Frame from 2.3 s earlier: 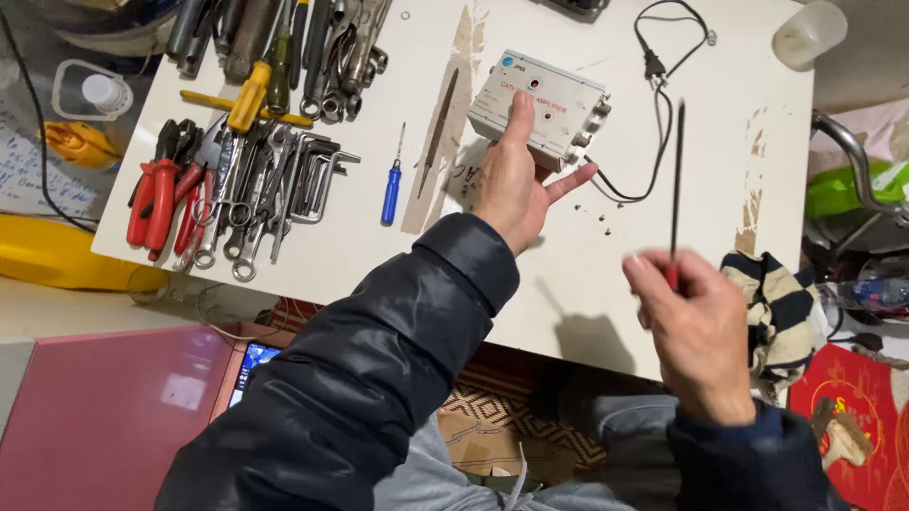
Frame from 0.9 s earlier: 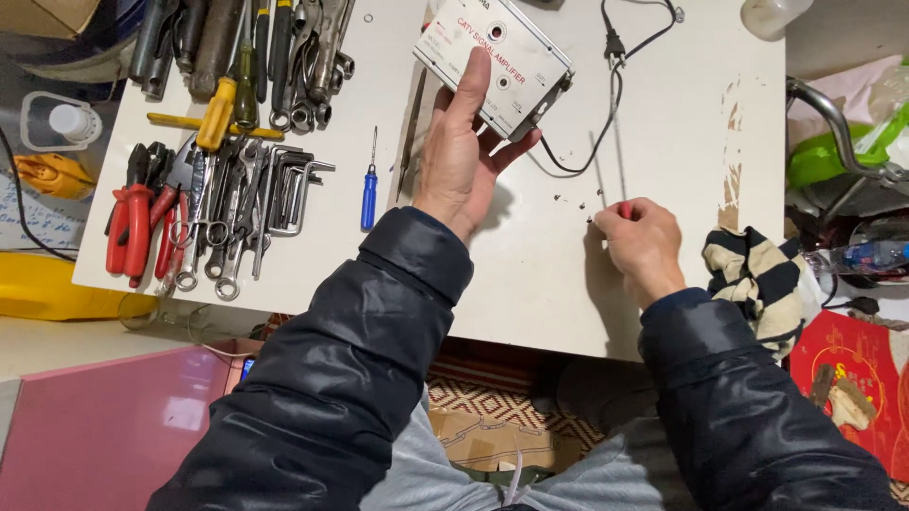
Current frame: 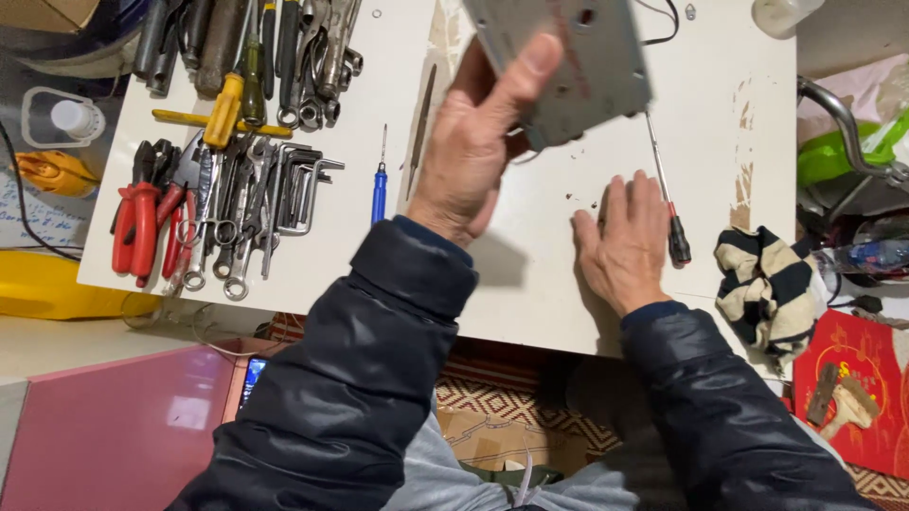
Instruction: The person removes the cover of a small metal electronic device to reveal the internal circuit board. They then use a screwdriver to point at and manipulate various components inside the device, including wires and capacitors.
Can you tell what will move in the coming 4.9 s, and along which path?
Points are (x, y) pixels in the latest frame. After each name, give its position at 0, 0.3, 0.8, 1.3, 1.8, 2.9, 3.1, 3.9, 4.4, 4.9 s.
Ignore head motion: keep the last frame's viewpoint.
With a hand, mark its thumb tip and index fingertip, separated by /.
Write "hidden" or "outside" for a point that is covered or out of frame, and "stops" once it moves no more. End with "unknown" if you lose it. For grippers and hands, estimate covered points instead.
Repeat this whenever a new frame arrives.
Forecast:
metal signal amplifier with power cord: (561, 60) (607, 69) (644, 164) (636, 207) (616, 164) (530, 80) (545, 90) (704, 121) (687, 152) (668, 146)
flat metal cover plate with printed label: (561, 60) (610, 71) hidden hidden hidden (527, 75) (545, 85) hidden hidden hidden
bunch of tiny dark screws: (585, 203) (443, 188) (443, 188) (445, 177) (505, 199) stops
left hand: (542, 62)/(543, 18) (583, 92)/(596, 58) (621, 185)/(671, 162) (640, 217)/(651, 200) (606, 179)/(634, 190) (510, 59)/(538, 82) (533, 76)/(532, 93) (645, 143)/(628, 144) (679, 160)/(659, 151) (661, 152)/(645, 134)
right hand: (581, 214)/(617, 180) (548, 219)/(559, 205) (460, 186)/(472, 152) (432, 124)/(439, 84) (428, 197)/(428, 193) (534, 224)/(538, 196) (600, 208)/(657, 132) (784, 158)/(708, 126) (757, 176)/(664, 153) (767, 156)/(674, 129)

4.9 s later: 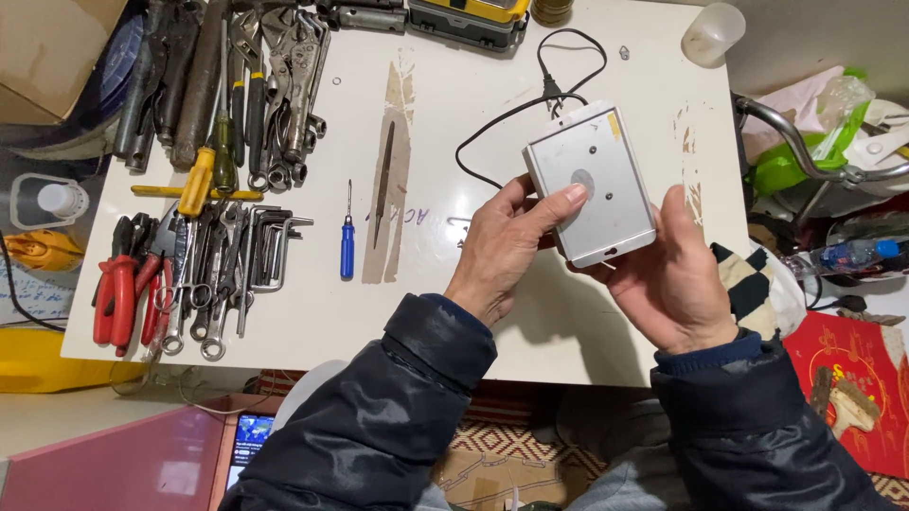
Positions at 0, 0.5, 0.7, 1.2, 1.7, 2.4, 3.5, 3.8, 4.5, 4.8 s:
metal signal amplifier with power cord: (592, 185) (580, 192) (575, 190) (587, 203) (550, 205) stops
flat metal cover plate with printed label: hidden hidden hidden hidden (566, 205) (564, 206) (677, 180) (675, 178) (667, 174) (667, 171)
left hand: (578, 193)/(572, 174) (582, 190)/(574, 174) (568, 188)/(565, 165) (575, 197)/(587, 178) (521, 168)/(566, 174) (527, 167)/(575, 181) (512, 166)/(569, 160) stops
right hand: (676, 188)/(602, 166) (587, 247)/(618, 209) (579, 256)/(609, 201) (600, 240)/(601, 192) (560, 274)/(576, 212) (563, 264)/(575, 220) (714, 191)/(714, 196) (712, 191)/(716, 197) (708, 188)/(709, 191) (710, 187)/(709, 191)

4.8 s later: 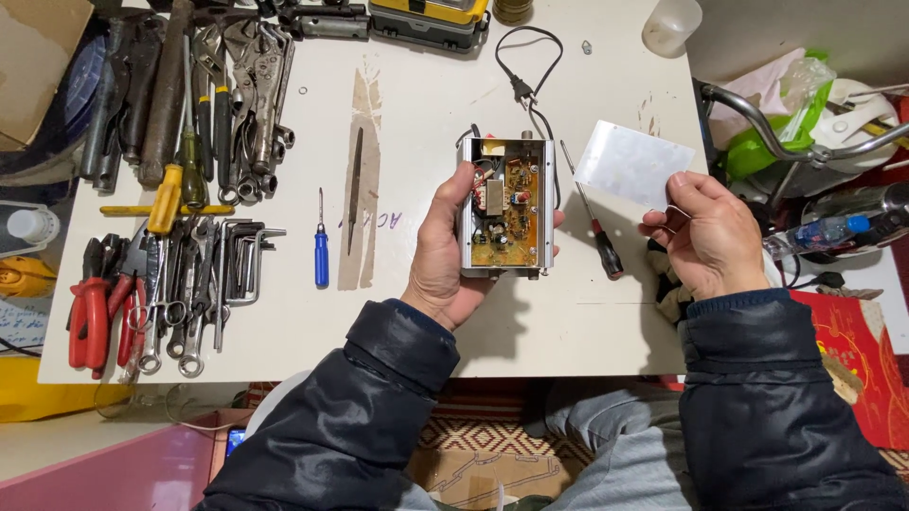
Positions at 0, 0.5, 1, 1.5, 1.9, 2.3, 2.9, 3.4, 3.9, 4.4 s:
metal signal amplifier with power cord: (507, 204) (507, 205) (508, 204) (505, 203) (508, 204) (509, 204) (518, 212) (524, 215) (532, 215) (536, 212)
flat metal cover plate with printed label: (633, 165) (632, 166) (634, 164) (647, 168) (653, 169) (646, 186) (631, 185) stops
left hand: (464, 168)/(521, 159) (464, 169)/(518, 157) (466, 168)/(518, 157) (463, 168)/(518, 157) (464, 168)/(519, 158) (465, 168)/(519, 157) (478, 169)/(530, 171) (487, 177)/(529, 178) (490, 180)/(524, 181) (493, 183)/(519, 178)
right hand: (675, 178)/(675, 182) (673, 176)/(674, 184) (673, 179)/(675, 181) (681, 179)/(685, 177) (685, 181)/(685, 173) (659, 207)/(659, 198) (582, 225)/(562, 208) (569, 235)/(564, 209) (573, 232)/(565, 204) (579, 230)/(574, 200)

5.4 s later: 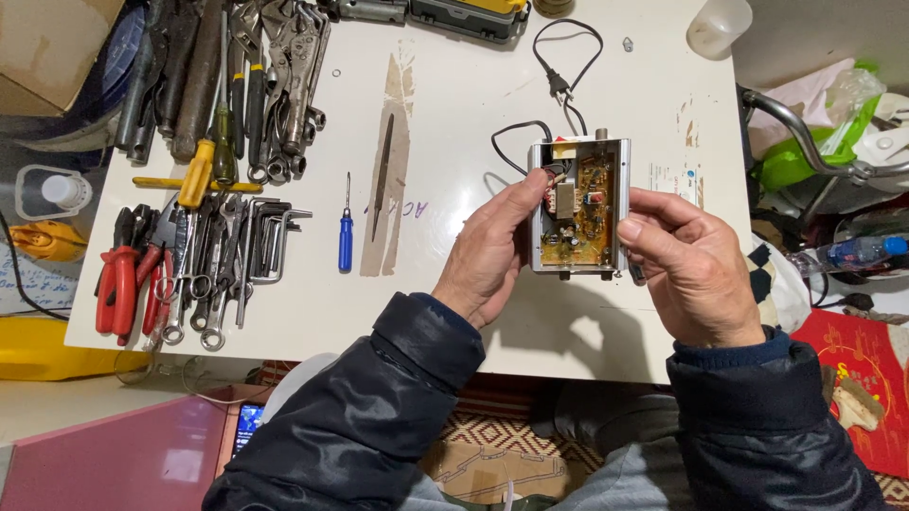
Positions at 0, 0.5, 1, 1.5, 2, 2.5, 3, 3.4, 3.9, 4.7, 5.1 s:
left hand: (538, 176)/(563, 176) (552, 197)/(569, 185) (545, 187)/(560, 184) (543, 181)/(560, 184) (541, 177)/(565, 173) (550, 184)/(567, 193) (563, 208)/(570, 197) (559, 212)/(565, 184) (559, 213)/(563, 175) (556, 203)/(571, 191) (559, 206)/(571, 184)

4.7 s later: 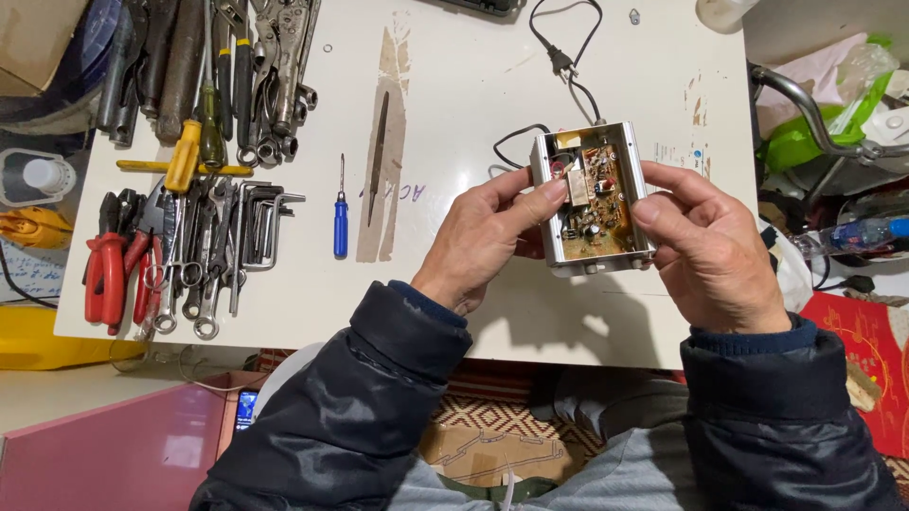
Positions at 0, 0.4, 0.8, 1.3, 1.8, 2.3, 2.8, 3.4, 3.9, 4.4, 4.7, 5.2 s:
metal signal amplifier with power cord: (592, 196) (592, 195) (593, 195) (596, 194) (594, 194) (597, 198) (604, 208) (603, 219) (608, 241) stops
left hand: (560, 185)/(575, 172) (563, 188)/(575, 165) (566, 194)/(573, 162) (566, 202)/(566, 150) (568, 203)/(572, 161) (573, 210)/(571, 163) (584, 230)/(580, 181) (586, 231)/(590, 183) (595, 232)/(596, 227) (591, 221)/(580, 243) (591, 218)/(565, 245) (590, 221)/(592, 233)
right hand: (641, 205)/(632, 168) (640, 211)/(635, 166) (637, 216)/(634, 162) (638, 220)/(639, 160) (636, 213)/(634, 161) (653, 184)/(671, 150) (602, 201)/(608, 181) (621, 192)/(630, 193) (625, 188)/(627, 175) (622, 189)/(625, 185) (623, 190)/(626, 186) (631, 195)/(639, 173)

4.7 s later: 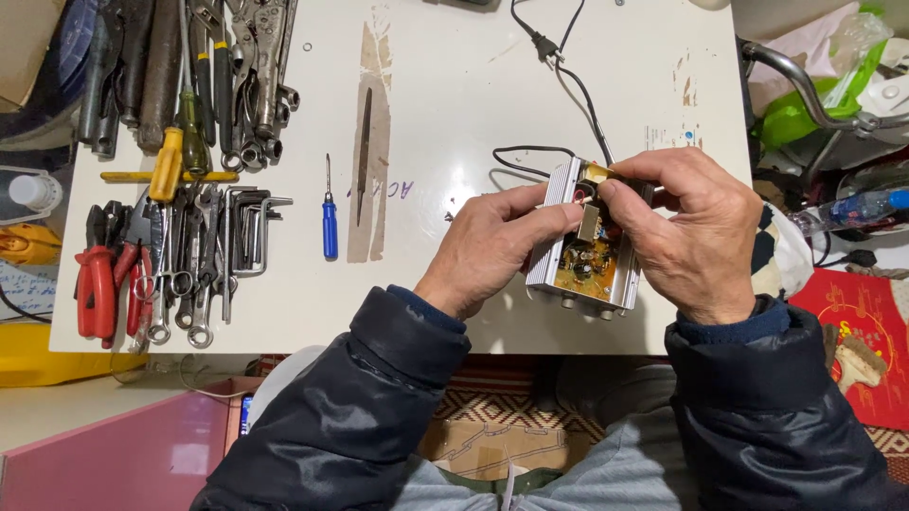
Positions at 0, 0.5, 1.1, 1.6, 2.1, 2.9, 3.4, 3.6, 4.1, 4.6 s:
metal signal amplifier with power cord: (587, 236) (593, 235) (600, 219) (607, 220) (607, 223) (610, 224) (611, 214) (610, 212) (598, 194) (593, 184)
left hand: (578, 209)/(552, 237) (577, 212)/(580, 224) (571, 207)/(583, 196) (573, 213)/(588, 199) (571, 225)/(585, 213) (571, 222)/(568, 237) (580, 227)/(571, 162) (579, 232)/(571, 167) (562, 209)/(555, 153) (557, 193)/(547, 151)
right hand: (611, 178)/(614, 174) (619, 183)/(626, 160) (628, 184)/(632, 149) (637, 178)/(640, 146) (630, 188)/(646, 141) (636, 180)/(646, 147) (653, 175)/(653, 135) (652, 176)/(652, 134) (656, 180)/(641, 146) (645, 188)/(633, 141)

